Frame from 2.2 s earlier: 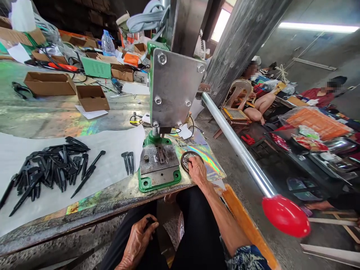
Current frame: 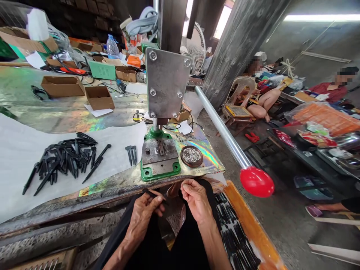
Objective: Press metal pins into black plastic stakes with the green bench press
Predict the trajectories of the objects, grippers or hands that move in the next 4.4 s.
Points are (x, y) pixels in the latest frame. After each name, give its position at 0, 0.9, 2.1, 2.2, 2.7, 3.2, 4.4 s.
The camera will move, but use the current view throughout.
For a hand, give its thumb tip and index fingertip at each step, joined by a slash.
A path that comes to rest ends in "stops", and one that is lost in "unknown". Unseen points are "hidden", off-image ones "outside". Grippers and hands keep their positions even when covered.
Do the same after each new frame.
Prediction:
black plastic stake: (154, 197) (160, 196) (154, 189) (153, 186) (153, 166) (152, 143) (158, 141)
left hand: (163, 196)/(161, 199) (163, 193)/(162, 197) (163, 190)/(165, 192) (162, 187)/(164, 189) (159, 167)/(161, 169) (156, 144)/(156, 145) (159, 146)/(161, 147)
right hand: (184, 185)/(183, 185) (176, 203)/(174, 199) (168, 194)/(169, 193) (166, 191)/(167, 191) (161, 170)/(163, 168) (223, 161)/(223, 158) (234, 153)/(230, 131)

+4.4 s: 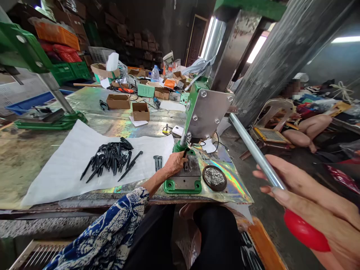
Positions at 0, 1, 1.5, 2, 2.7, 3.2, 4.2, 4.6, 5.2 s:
black plastic stake: (184, 154) (189, 153) (195, 149) (187, 154) (189, 154) (188, 150) (162, 160) (156, 164) (156, 164)
steel press lever with red knob: (267, 170) (231, 165) (240, 156) (231, 164) (236, 166) (234, 165) (236, 165) (237, 164) (250, 169)
left hand: (185, 159)/(186, 161) (187, 160)/(188, 159) (190, 157)/(192, 158) (186, 159)/(187, 160) (187, 161)/(188, 159) (187, 161)/(187, 157) (165, 167)/(164, 170) (149, 168)/(150, 168) (127, 173)/(130, 167)
right hand: (279, 187)/(271, 162) (220, 183)/(219, 180) (225, 180)/(225, 177) (222, 186)/(221, 185) (224, 187)/(226, 184) stops

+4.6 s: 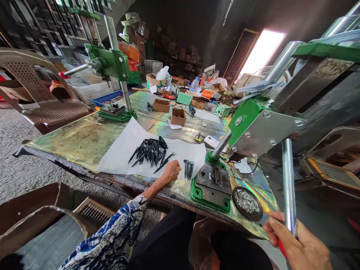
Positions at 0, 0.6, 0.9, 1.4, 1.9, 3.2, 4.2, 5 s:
black plastic stake: (161, 166) (160, 165) (166, 160) (175, 165) (173, 167) (180, 172) (218, 204) (215, 202)
steel press lever with red knob: (289, 195) (314, 205) (334, 213) (357, 223) stops
left hand: (179, 168)/(180, 169) (160, 167)/(163, 163) (172, 166)/(172, 164) (181, 171)/(178, 169) (182, 173)/(179, 171) (196, 177)/(190, 177) (235, 209)/(226, 210) (232, 210)/(223, 208)

